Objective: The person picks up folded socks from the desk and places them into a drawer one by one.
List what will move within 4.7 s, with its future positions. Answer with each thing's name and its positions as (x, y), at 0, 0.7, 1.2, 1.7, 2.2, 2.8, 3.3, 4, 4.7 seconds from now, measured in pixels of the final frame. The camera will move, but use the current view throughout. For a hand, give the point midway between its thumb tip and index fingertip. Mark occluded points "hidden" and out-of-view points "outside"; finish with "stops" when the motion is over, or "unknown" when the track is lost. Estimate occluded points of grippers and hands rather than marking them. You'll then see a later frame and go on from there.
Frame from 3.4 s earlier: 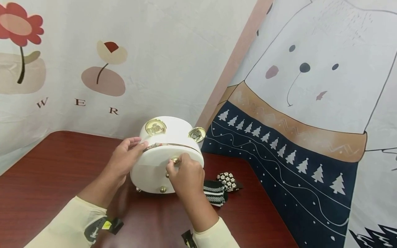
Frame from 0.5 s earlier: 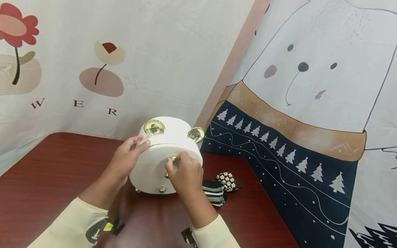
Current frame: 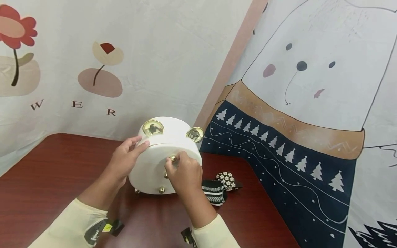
white rectangular drawer with gold knob: (161, 174) (161, 174) (162, 174) (163, 175) (164, 179) (163, 184) (162, 188) (162, 192) (161, 196)
right hand: (167, 161) (163, 171) (159, 177) (160, 179) (161, 183) (162, 189) (159, 192) (158, 197) (157, 201)

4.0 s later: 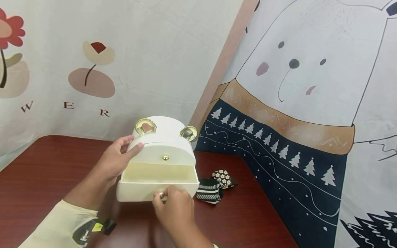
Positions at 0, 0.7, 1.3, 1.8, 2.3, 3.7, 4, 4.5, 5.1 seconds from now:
right hand: (154, 197) (152, 201) (161, 196) (186, 178) (204, 174) (201, 189) (200, 191) stops

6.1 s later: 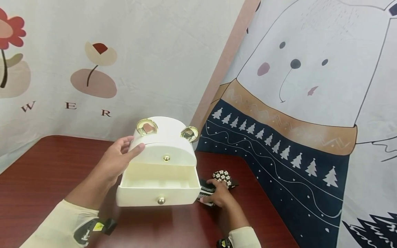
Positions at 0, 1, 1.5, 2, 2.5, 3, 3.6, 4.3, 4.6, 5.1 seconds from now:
black and white striped folded socks: (207, 192) (207, 194) (208, 191) (210, 188) (214, 180) (216, 171) (211, 163) (195, 158) (186, 160) (178, 165)
right hand: (199, 192) (199, 194) (201, 191) (204, 188) (207, 181) (210, 170) (205, 163) (188, 163) (180, 167) (171, 172)

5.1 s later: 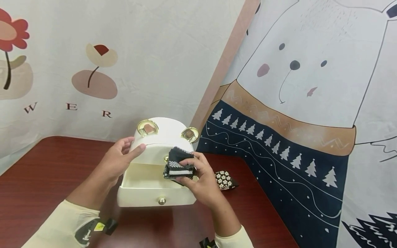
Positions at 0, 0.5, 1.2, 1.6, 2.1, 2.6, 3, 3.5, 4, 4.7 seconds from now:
white rectangular drawer with gold knob: (159, 197) (159, 197) (159, 197) (159, 197) (159, 197) (159, 197) (159, 197) (160, 197) (160, 194) (160, 184)
black and white striped folded socks: (179, 165) (175, 169) (172, 181) stops
right hand: (172, 173) (169, 177) (176, 173) (181, 179) (178, 181) (164, 194) (156, 202) (153, 205) (154, 203) (155, 191)

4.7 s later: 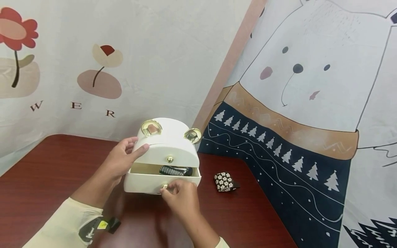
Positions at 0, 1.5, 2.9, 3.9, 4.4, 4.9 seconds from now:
white rectangular drawer with gold knob: (162, 184) (162, 177) stops
right hand: (157, 191) (157, 182) (161, 176) (160, 180) (160, 179) (155, 192)

